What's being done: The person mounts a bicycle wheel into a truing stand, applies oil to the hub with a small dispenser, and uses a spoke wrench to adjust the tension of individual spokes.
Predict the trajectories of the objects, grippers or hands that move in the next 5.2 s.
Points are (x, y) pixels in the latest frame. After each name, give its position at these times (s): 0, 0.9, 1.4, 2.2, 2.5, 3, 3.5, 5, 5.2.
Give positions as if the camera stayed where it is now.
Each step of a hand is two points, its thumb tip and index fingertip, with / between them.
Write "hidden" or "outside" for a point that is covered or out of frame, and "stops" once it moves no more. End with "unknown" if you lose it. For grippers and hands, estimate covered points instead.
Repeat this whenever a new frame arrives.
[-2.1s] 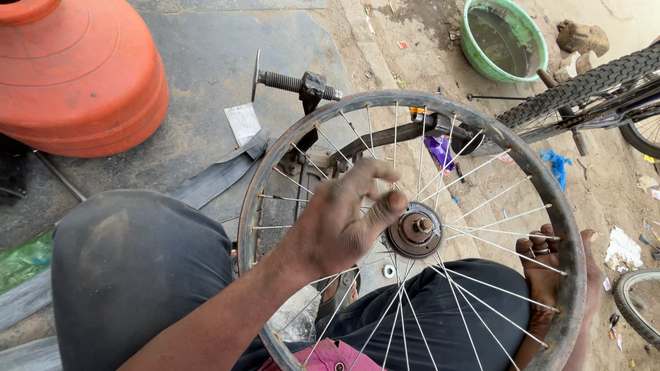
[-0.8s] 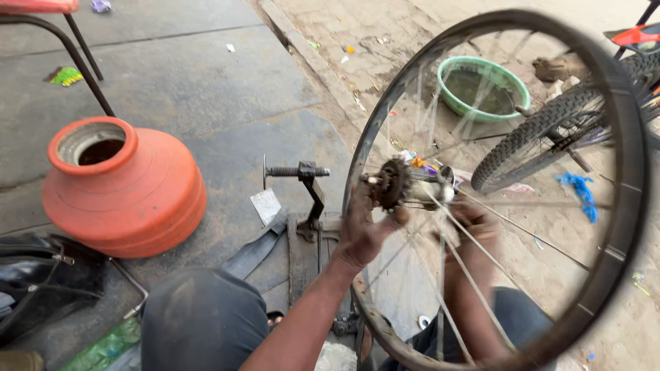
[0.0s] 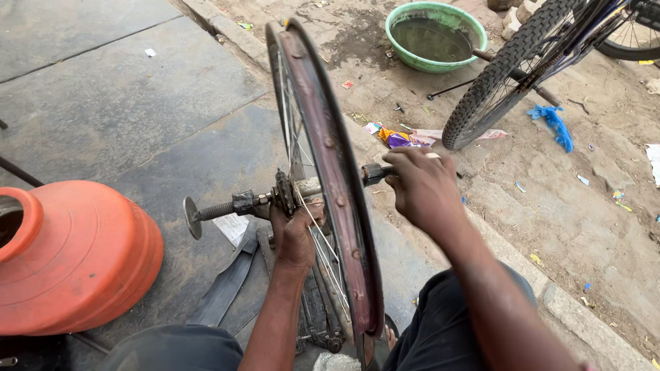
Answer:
spoked bicycle wheel without tire: (322, 191) (321, 177) (309, 185) (315, 185) (328, 190) (324, 180) (312, 176) (347, 188) (329, 188)
left hand: (317, 209)/(313, 203) (305, 214)/(299, 204) (308, 209)/(305, 193) (302, 211)/(299, 193) (312, 213)/(301, 202) (309, 211)/(300, 193) (306, 205)/(301, 189) (321, 219)/(311, 199) (295, 215)/(280, 192)
right hand: (389, 176)/(388, 169) (388, 173)/(384, 149) (390, 177)/(394, 161) (393, 176)/(389, 161) (395, 176)/(390, 161) (396, 163)/(393, 153) (398, 168)/(385, 162) (346, 221)/(329, 223) (349, 203)/(340, 188)

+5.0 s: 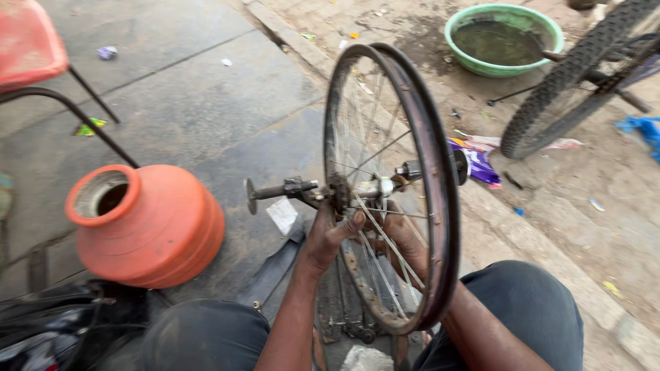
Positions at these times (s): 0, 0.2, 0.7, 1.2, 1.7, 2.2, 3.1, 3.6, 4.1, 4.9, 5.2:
spoked bicycle wheel without tire: (387, 188) (371, 188) (355, 181) (356, 177) (354, 178) (366, 189) (380, 180) (380, 177) (380, 180) (377, 180) (371, 180)
truing stand clamp screw with disc handle: (271, 192) (271, 192) (283, 186) (292, 191) (291, 193) (285, 199) (277, 199) (273, 198) (275, 200) (274, 195) (272, 196)
left hand: (359, 214)/(351, 196) (335, 209)/(324, 188) (286, 183)/(265, 182) (292, 189)/(270, 184) (287, 185)/(281, 183) (281, 198)/(266, 196) (280, 189)/(259, 194) (274, 190)/(254, 195) (282, 195)/(254, 195) (276, 189)/(253, 197) (277, 190)/(252, 197)
right hand: (385, 220)/(369, 222) (389, 202)/(381, 189) (371, 203)/(370, 198) (375, 220)/(380, 195) (375, 219)/(380, 197) (375, 213)/(378, 195) (390, 198)/(380, 193) (390, 199)/(379, 192) (384, 202)/(378, 194) (377, 205)/(375, 189) (373, 211)/(372, 193)

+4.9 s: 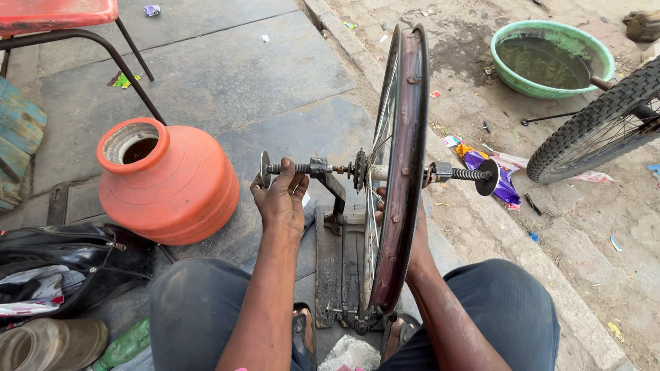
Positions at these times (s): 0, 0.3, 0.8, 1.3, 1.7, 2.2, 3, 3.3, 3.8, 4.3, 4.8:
spoked bicycle wheel without tire: (397, 172) (390, 171) (383, 174) (384, 169) (371, 168) (359, 172) (365, 168) (369, 170) (363, 163) (356, 161) (350, 168)
truing stand clamp screw with disc handle: (288, 169) (285, 169) (288, 174) (288, 168) (274, 165) (255, 161) stops
truing stand clamp screw with disc handle: (467, 174) (467, 174) (467, 174) (467, 174) (467, 174) (467, 174) (452, 176) (455, 177) (455, 173) (453, 175) (447, 177)
left hand: (290, 164)/(266, 169) (291, 165)/(265, 169) (293, 170)/(264, 164) (294, 170)/(267, 181) (368, 176)/(372, 145) (350, 187)/(358, 166) (354, 181)/(361, 152) (357, 179)/(364, 153) (353, 188)/(359, 164) (358, 183)/(361, 162) (349, 188)/(352, 169)
right hand: (392, 198)/(392, 181) (387, 203)/(388, 185) (381, 210)/(395, 187) (383, 210)/(395, 187) (379, 206)/(390, 188) (419, 191)/(432, 165) (458, 181)/(454, 181) (447, 186)/(449, 173) (452, 180)/(459, 167) (449, 183)/(462, 167) (452, 183)/(461, 179)

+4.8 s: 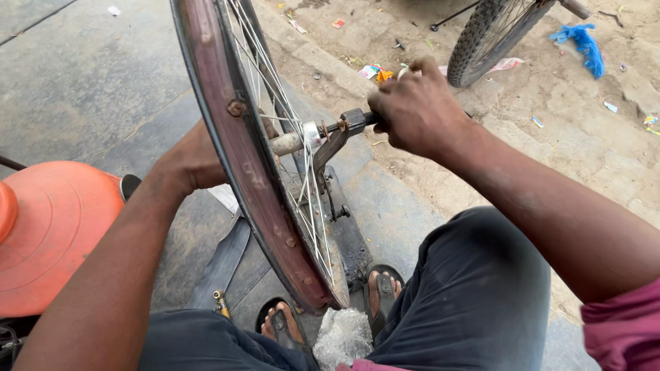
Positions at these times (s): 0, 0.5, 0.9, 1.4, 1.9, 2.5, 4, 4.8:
spoked bicycle wheel without tire: (266, 146) (295, 151) (268, 146) (276, 154) (290, 163) (281, 154) (294, 142) (291, 141)
truing stand clamp screw with disc handle: (131, 187) (131, 187) (131, 187) (131, 187) (177, 190) (178, 181) stops
truing stand clamp screw with disc handle: (377, 116) (380, 118) (381, 116) (389, 110) stops
left hand: (273, 172)/(270, 145) (274, 173)/(272, 141) (275, 178)/(271, 140) (278, 166)/(274, 136) (170, 222)/(159, 179) (131, 173)/(152, 173) (139, 191)/(148, 176) (97, 171)/(149, 192)
right hand: (384, 123)/(393, 115) (381, 127)/(386, 115) (380, 122)/(390, 108) (317, 160)/(322, 157) (307, 180)/(301, 158) (305, 176)/(302, 144) (306, 164)/(303, 140) (300, 177)/(291, 172)

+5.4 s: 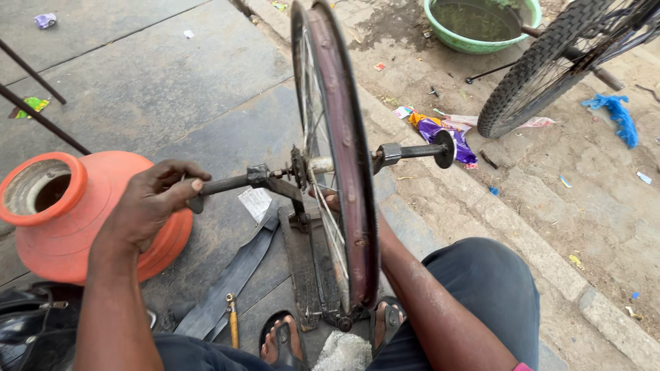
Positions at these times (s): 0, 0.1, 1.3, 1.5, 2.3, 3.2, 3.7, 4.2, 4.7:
spoked bicycle wheel without tire: (335, 165) (334, 166) (324, 141) stops
truing stand clamp screw with disc handle: (222, 185) (222, 187) (226, 184) (225, 191) (233, 187) (234, 186) (234, 186) (232, 191) (245, 181)
truing stand clamp screw with disc handle: (422, 150) (422, 150) (422, 150) (415, 157) (447, 151) (433, 150) (427, 150) (438, 151) (457, 147)
left hand: (194, 177)/(205, 179) (201, 178)/(206, 174) (222, 167)/(217, 152) (223, 153)/(212, 165) (223, 166)/(215, 171) (229, 162)/(224, 169) (232, 160)/(222, 167) (231, 159)/(224, 175) (240, 145)/(232, 153)
right hand: (330, 200)/(324, 195) (331, 201)/(326, 192) (404, 164)/(406, 151) (428, 152)/(425, 138) (426, 119)/(432, 147) (442, 130)/(446, 128) (438, 127)/(442, 127) (438, 127)/(436, 138) (442, 131)/(443, 143)

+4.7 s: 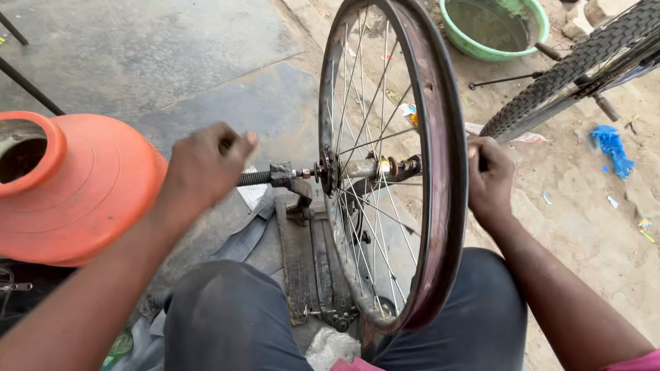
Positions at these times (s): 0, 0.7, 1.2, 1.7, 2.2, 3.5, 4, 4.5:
truing stand clamp screw with disc handle: (250, 178) (227, 180) (229, 179) (231, 177) (215, 178) (213, 145) (216, 145) (219, 145)
truing stand clamp screw with disc handle: (469, 160) (449, 163) (485, 163) (480, 157) (450, 163) (527, 202) (631, 257) (631, 257)
left hand: (248, 136)/(236, 143) (227, 142)/(215, 161) unknown
right hand: (464, 144)/(461, 156) (448, 144)/(447, 146) (482, 135)/(469, 148) (480, 127)/(473, 149) (457, 139)/(454, 157) (475, 161)/(474, 158) (479, 351)/(488, 343) (449, 317)/(453, 317)

